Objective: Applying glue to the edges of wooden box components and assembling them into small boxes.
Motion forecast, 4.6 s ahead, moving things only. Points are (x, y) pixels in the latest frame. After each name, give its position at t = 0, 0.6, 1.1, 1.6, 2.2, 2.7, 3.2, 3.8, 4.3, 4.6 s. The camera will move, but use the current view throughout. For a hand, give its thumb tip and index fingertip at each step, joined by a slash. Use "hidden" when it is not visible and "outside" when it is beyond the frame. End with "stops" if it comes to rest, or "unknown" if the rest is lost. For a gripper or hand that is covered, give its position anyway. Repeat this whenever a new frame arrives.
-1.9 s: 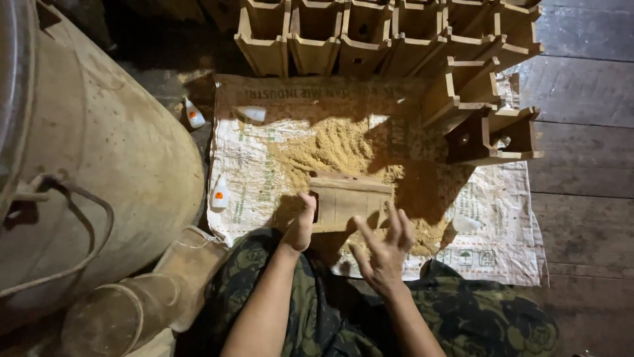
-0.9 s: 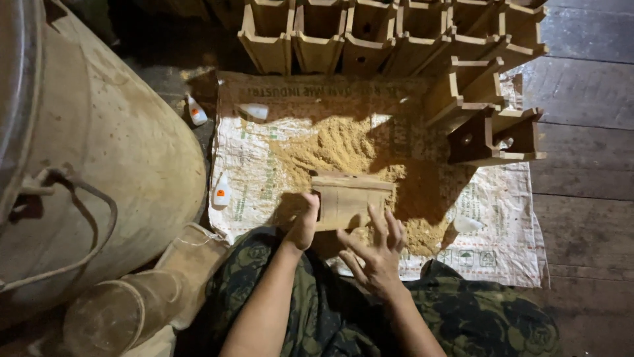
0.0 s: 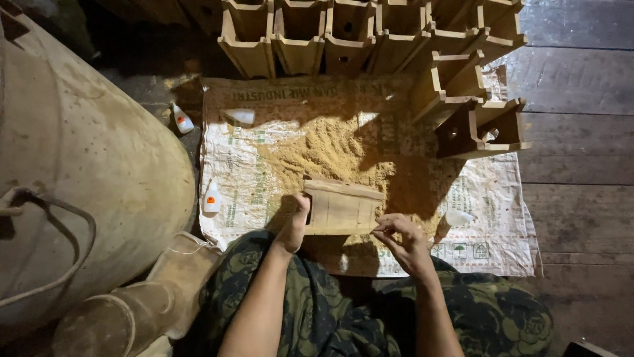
left hand: (306, 199)/(314, 205) (302, 199)/(316, 197) (306, 201)/(314, 197) (306, 198)/(312, 194) (301, 202)/(305, 195) (286, 201)/(300, 203) (292, 206)/(299, 207) (297, 199)/(314, 189) (298, 205)/(292, 201) (295, 195)/(310, 208)
right hand: (373, 234)/(376, 230) (365, 244)/(378, 225) (361, 236)/(375, 224) (382, 222)/(389, 208) (336, 245)/(338, 233) (309, 251)/(307, 233) (391, 219)/(395, 209) (370, 222)/(387, 204) (327, 242)/(328, 221) (392, 230)/(398, 224)

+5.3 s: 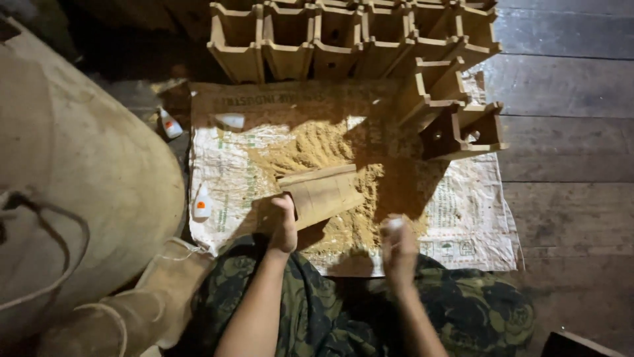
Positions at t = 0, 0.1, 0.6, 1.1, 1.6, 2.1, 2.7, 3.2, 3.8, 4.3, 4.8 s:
small white glue bottle: (395, 228) (360, 236) (328, 246) (327, 237) (324, 232) (359, 229) (318, 245) (310, 246) stops
left hand: (279, 197)/(291, 197) (283, 195)/(287, 210) (273, 195)/(294, 201) (289, 196)/(301, 178) (320, 219)/(306, 203) (325, 229)/(312, 199) (286, 198)/(295, 183) (285, 195)/(296, 185) (284, 195)/(300, 183) stops
right hand: (387, 227)/(387, 223) (354, 238)/(359, 229) (340, 259)/(333, 240) (325, 242)/(329, 226) (322, 240)/(329, 222) (353, 235)/(363, 220) (323, 248)/(327, 237) (320, 247)/(319, 238) (316, 248)/(313, 239) stops

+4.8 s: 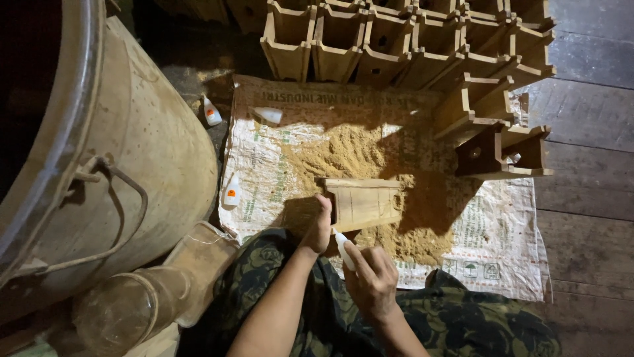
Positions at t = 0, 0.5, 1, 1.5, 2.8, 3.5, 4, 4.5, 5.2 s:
tapered wooden box: (364, 203) (363, 203) (365, 203) (363, 204) (360, 207) (358, 207) (359, 208) (351, 205) (334, 189)
small white glue bottle: (346, 250) (348, 250) (349, 250) (360, 247) (387, 244) (400, 242) (408, 242) (458, 240) (468, 228)
left hand: (320, 195)/(334, 185) (322, 198)/(342, 202) (322, 199)/(328, 185) (322, 194)/(341, 183) (322, 193)/(348, 184) (321, 202)/(319, 186) (320, 199)/(321, 189) (336, 210)/(335, 200) (305, 196)/(304, 195)
right hand: (347, 254)/(347, 243) (346, 251)/(348, 242) (349, 251)/(348, 242) (359, 246)/(360, 240) (384, 241)/(388, 236) (399, 239)/(400, 234) (408, 236)/(409, 234) (447, 246)/(462, 234) (465, 234)/(475, 227)

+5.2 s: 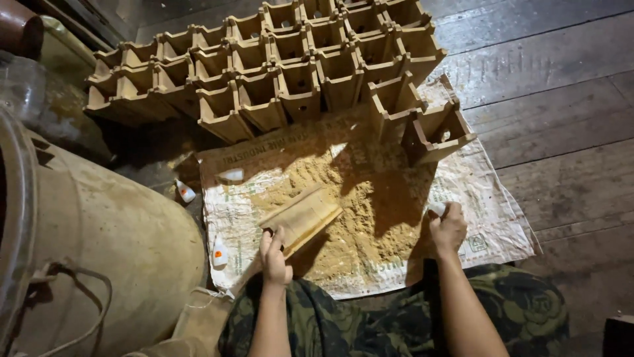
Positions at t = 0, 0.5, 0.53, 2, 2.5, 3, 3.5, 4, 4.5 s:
tapered wooden box: (302, 219) (331, 245) (332, 245) (306, 228) (327, 230) (331, 230) (329, 228) (330, 226) (318, 224)
left hand: (278, 234)/(279, 234) (291, 237)/(308, 233) (290, 236)/(309, 232) (284, 229)/(286, 227) (303, 239)/(304, 235) (308, 242)/(310, 242) (311, 239)/(312, 246) (313, 235)/(311, 247) (304, 228)/(294, 246)
right hand: (440, 216)/(446, 207) (364, 247)/(365, 222) (366, 245)/(368, 225) (372, 229)/(370, 222) (360, 231)/(358, 226) (354, 235)/(359, 226) (353, 237)/(359, 229) (350, 245)/(365, 219) (342, 248)/(341, 230)

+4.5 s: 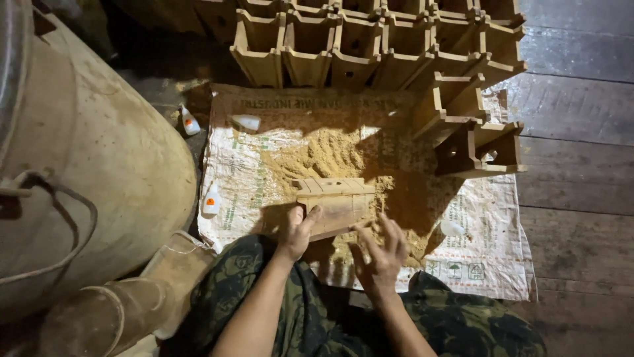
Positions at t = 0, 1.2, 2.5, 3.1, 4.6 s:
left hand: (319, 207)/(302, 222) (311, 200)/(308, 213) (309, 201)/(321, 204) (317, 208)/(312, 218) (304, 197)/(309, 214)
right hand: (353, 240)/(360, 222) (375, 230)/(376, 223) (333, 242)/(341, 225) (348, 236)/(356, 219) (367, 233)/(369, 225)

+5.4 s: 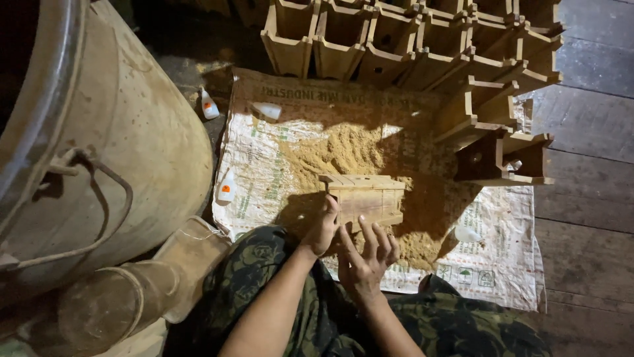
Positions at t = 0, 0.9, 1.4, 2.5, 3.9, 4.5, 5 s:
left hand: (329, 194)/(342, 192) (331, 197)/(341, 215) (326, 196)/(344, 214) (328, 196)/(345, 217) (328, 197)/(337, 187) (332, 203)/(343, 208) (322, 195)/(335, 206)
right hand: (341, 238)/(342, 226) (331, 250)/(336, 233) (349, 245)/(357, 223) (343, 250)/(347, 229) (406, 235)/(416, 225) (376, 239)/(407, 226) (362, 249)/(373, 243)

